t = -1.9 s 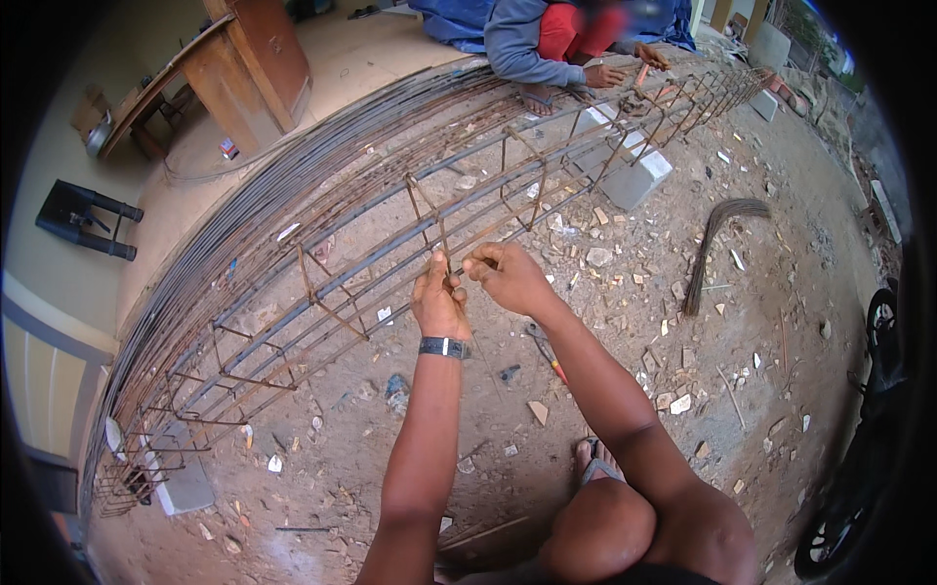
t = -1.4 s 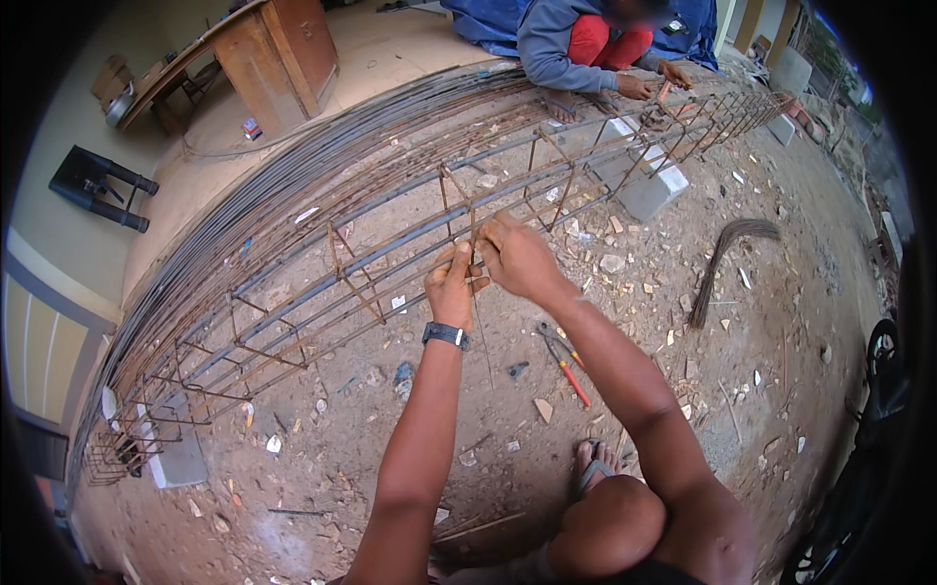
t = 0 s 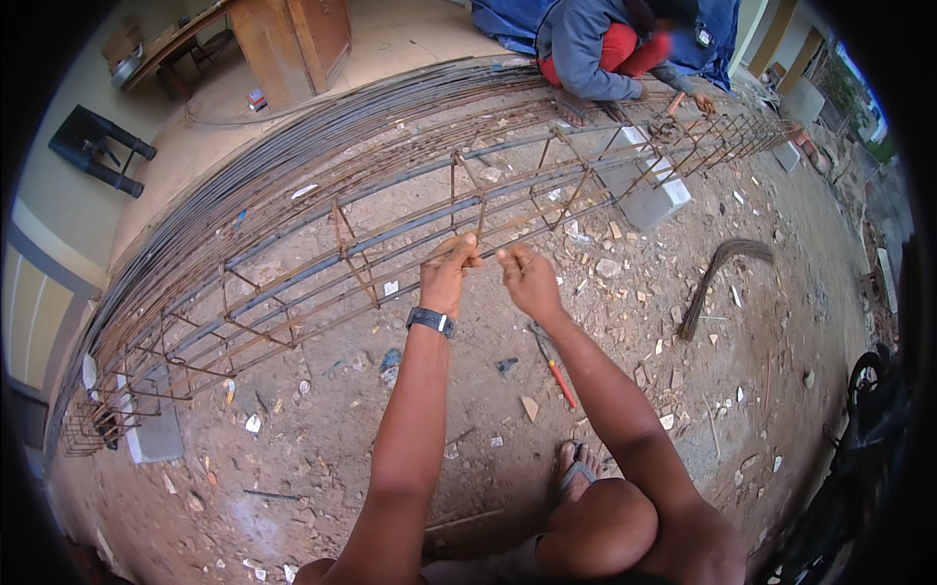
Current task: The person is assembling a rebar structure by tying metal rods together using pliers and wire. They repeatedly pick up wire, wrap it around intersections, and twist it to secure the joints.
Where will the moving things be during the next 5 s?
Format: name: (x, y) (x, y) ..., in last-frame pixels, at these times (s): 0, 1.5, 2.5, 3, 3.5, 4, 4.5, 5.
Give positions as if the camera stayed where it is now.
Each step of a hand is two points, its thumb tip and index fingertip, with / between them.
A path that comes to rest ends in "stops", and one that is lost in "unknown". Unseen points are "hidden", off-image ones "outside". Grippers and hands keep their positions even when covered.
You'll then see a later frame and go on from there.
red-handled pliers: (552, 364) (523, 301) (499, 298) (515, 317) (502, 316) (528, 301) (491, 321) (507, 320)
thin tie wire: (489, 256) (486, 269) (477, 257) (482, 263) (478, 285) hidden hidden hidden
left hand: (472, 238)/(476, 240) (469, 243)/(480, 258) (466, 243)/(479, 242) (469, 247)/(480, 239) (453, 273)/(467, 261) (520, 254)/(543, 276) (514, 260)/(534, 271) (510, 274)/(520, 292)
right hand: (499, 255)/(507, 263) (525, 324)/(516, 282) (496, 303)/(504, 289) (510, 328)/(508, 326) (540, 310)/(508, 354) (545, 344)/(560, 313) (512, 340)/(505, 370) (539, 315)/(510, 360)

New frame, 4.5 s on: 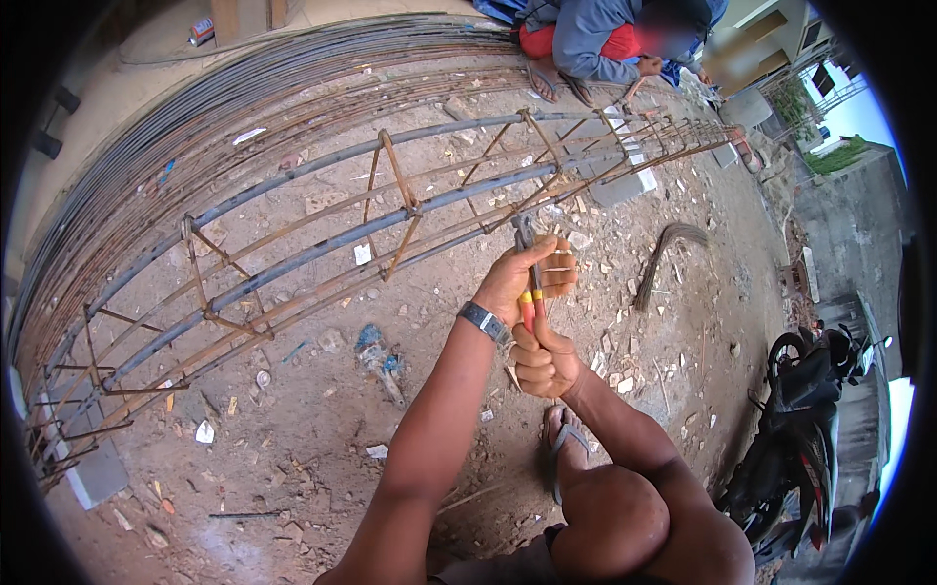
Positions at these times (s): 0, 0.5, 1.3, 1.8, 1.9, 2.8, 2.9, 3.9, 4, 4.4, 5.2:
red-handled pliers: (531, 295) (543, 293) (529, 297) (454, 385) stops
thin tie wire: hidden hidden (421, 328) (372, 319) (383, 292) (390, 267) (391, 269) (390, 291) (385, 295) (395, 288) hidden
left hand: (550, 233)/(563, 245) (536, 246)/(538, 263) (415, 330)/(415, 332) (357, 287)/(352, 274) (365, 274)/(364, 265) (381, 253)/(388, 248) (382, 258)/(389, 249) (379, 244)/(382, 251) stops
right hand: (540, 314)/(534, 344) (570, 290)/(536, 334) (544, 327)/(486, 310) (424, 323)/(423, 302) (411, 294)/(407, 273) (396, 255)/(399, 242) (396, 254)/(398, 241) (389, 238)/(383, 238) (382, 237)/(376, 236) (389, 239)/(380, 240) (404, 270)/(402, 250)

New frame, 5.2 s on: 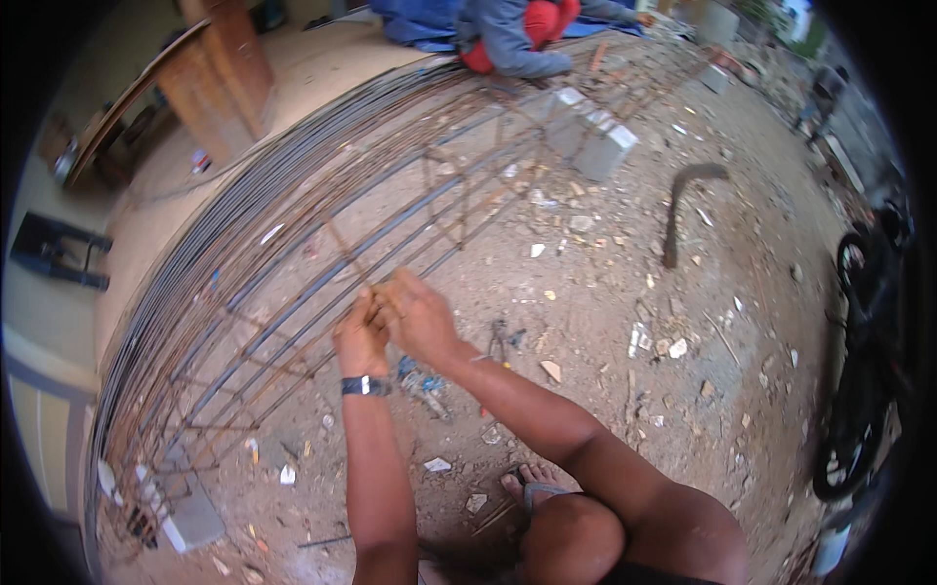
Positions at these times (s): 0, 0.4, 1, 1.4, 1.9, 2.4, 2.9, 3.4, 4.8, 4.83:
red-handled pliers: (498, 351) (498, 351) (498, 351) (498, 351) (500, 355) (437, 337) (432, 327) (429, 331) (431, 350) (431, 351)
left hand: (363, 289)/(373, 290) (350, 291)/(361, 287) (355, 289)/(369, 284) (353, 291)/(362, 285) (366, 287)/(375, 280) (359, 293)/(371, 284) (358, 296)/(371, 291) (357, 297)/(370, 291) (406, 299)/(418, 298) (405, 297)/(417, 297)
right hand: (387, 303)/(380, 289) (376, 317)/(383, 302) (376, 287)/(373, 300) (489, 382)/(520, 349) (481, 372)/(486, 374) (446, 359)/(438, 360) (442, 350)/(438, 348) (432, 356)/(448, 354) (446, 395)/(452, 355) (446, 391)/(452, 355)

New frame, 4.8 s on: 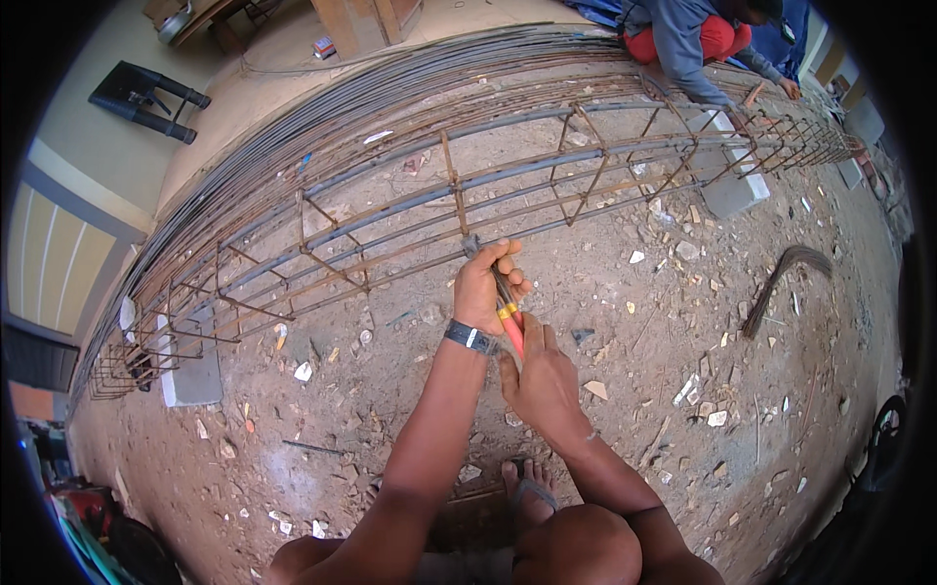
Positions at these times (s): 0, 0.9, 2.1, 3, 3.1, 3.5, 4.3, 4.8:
red-handled pliers: (507, 310) (507, 295) (522, 333) (286, 397) (304, 396) (197, 425) stops
thin tie wire: hidden hidden (466, 325) (304, 384) (289, 371) (245, 331) (257, 336) (233, 332)
left hand: (500, 244)/(512, 248) (493, 242)/(500, 264) (457, 293)/(465, 299) (293, 376)/(297, 373) (277, 366)/(283, 363) (238, 329)/(245, 322) (237, 340)/(239, 328) (212, 323)/(213, 316)
right hand: (500, 354)/(522, 321) (520, 343)/(520, 324) (519, 370)/(482, 373) (343, 406)/(360, 397) (357, 402)/(373, 376) (243, 342)/(252, 331) (280, 343)/(282, 343) (237, 325)/(239, 326)

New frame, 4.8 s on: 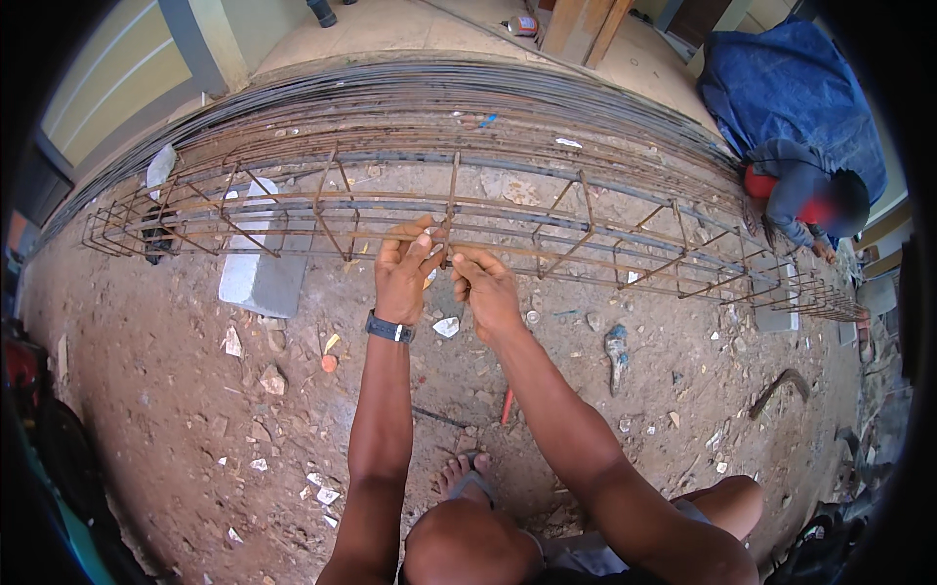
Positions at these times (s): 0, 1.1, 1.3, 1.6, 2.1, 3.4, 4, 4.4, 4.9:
left hand: (423, 235)/(422, 227) (437, 261)/(424, 233) (445, 260)/(428, 231) (434, 248)/(436, 234) (437, 244)/(442, 238) (440, 237)/(446, 238) stops
right hand: (457, 255)/(451, 256) (450, 257)/(446, 255) (448, 265)/(449, 254) (436, 270)/(449, 258) (450, 254)/(448, 264) (452, 266)/(458, 260) (462, 249)/(456, 263) (464, 259)/(464, 262) (456, 257)/(451, 265)

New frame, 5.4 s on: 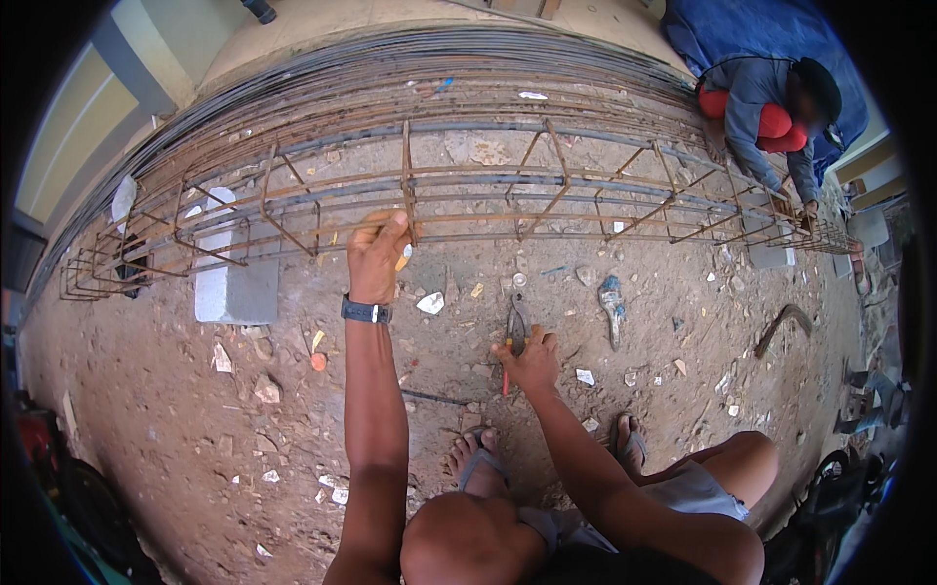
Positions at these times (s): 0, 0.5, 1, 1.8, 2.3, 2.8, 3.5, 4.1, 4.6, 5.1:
red-handled pliers: (514, 336) (538, 352) (448, 304) (451, 297) (451, 302) (442, 306) (442, 299) (449, 303) (450, 304) (443, 301)
left hand: (399, 216)/(402, 213) (416, 209)/(421, 208) (408, 210)/(412, 209) (408, 211)/(412, 210) (409, 212)/(414, 213) (403, 213)/(410, 213) (400, 219)/(410, 212) (433, 253)/(469, 247) (429, 247)/(472, 243) (432, 245)/(466, 248)
right hand: (497, 346)/(533, 328) (518, 341)/(519, 342) (445, 309)/(434, 279) (442, 290)/(443, 284) (445, 303)/(434, 311) (474, 319)/(435, 345) (464, 311)/(466, 308) (468, 314)/(465, 313) (478, 312)/(468, 315) (474, 309)/(469, 307)

